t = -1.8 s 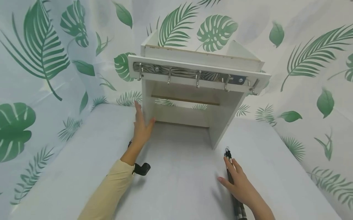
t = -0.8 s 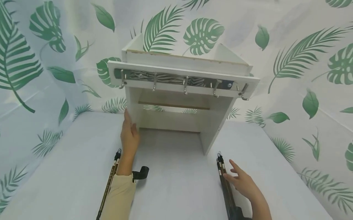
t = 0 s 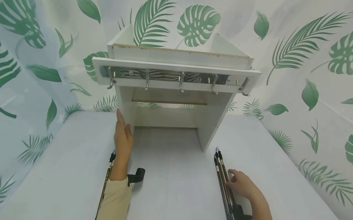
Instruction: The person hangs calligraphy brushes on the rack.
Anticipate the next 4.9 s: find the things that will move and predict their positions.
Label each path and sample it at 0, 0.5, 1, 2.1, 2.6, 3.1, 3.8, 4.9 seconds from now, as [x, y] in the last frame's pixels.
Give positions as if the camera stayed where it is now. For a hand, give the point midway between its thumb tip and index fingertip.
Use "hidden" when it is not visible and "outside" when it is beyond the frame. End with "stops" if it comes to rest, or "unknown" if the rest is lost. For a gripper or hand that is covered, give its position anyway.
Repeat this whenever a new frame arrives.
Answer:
olive-brown calligraphy brush: [227, 179] [229, 177] [239, 163] [234, 144] [232, 144] [233, 144] [233, 142] [227, 129]
right hand: [233, 177] [236, 175] [240, 159] [235, 144] [233, 143] [233, 142] [233, 141] [241, 143]

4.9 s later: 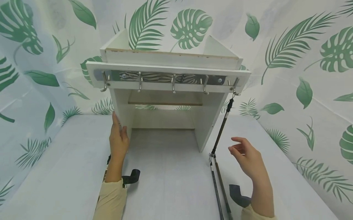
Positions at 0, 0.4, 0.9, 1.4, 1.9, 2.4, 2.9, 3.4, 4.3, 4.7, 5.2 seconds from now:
reddish-brown calligraphy brush: [222, 185] [222, 185] [222, 185] [222, 185] [222, 185] [222, 185] [221, 181] [222, 180] [224, 175] [226, 169] [227, 165]
right hand: [236, 142] [237, 150] [237, 157] [231, 161] [226, 166] [224, 166] [223, 168] [226, 169] [228, 159] [229, 153] [231, 147]

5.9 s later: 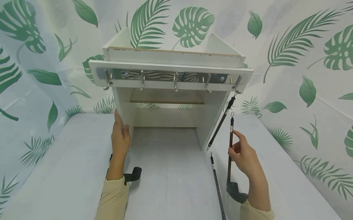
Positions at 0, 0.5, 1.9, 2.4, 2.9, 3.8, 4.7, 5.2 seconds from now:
reddish-brown calligraphy brush: [230, 158] [229, 154] [207, 137] [204, 135] [202, 135] [203, 136] [201, 134] [201, 133]
right hand: [237, 140] [238, 135] [217, 123] [214, 123] [211, 124] stops

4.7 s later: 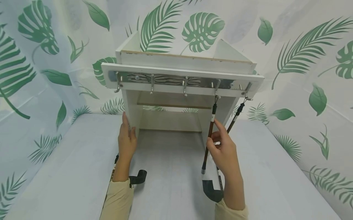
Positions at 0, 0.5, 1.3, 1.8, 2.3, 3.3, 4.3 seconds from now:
reddish-brown calligraphy brush: [209, 139] [209, 138] [211, 137] [205, 129] stops
black calligraphy brush: [221, 183] [221, 183] [221, 183] [221, 183] [221, 183] [221, 183] [212, 177]
right hand: [217, 129] [217, 129] [218, 129] [223, 130] [225, 138] [222, 161] [215, 173]

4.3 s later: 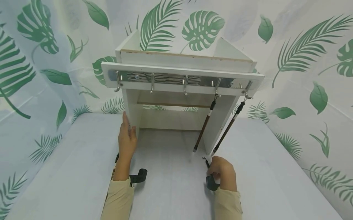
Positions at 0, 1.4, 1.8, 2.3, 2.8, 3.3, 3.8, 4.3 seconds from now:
black calligraphy brush: [212, 175] [214, 162] hidden [194, 145] [192, 140] [185, 135] [184, 133] [181, 133]
right hand: [216, 172] [221, 138] [215, 132] [207, 132] [197, 139] [193, 138] [190, 133] [189, 133]

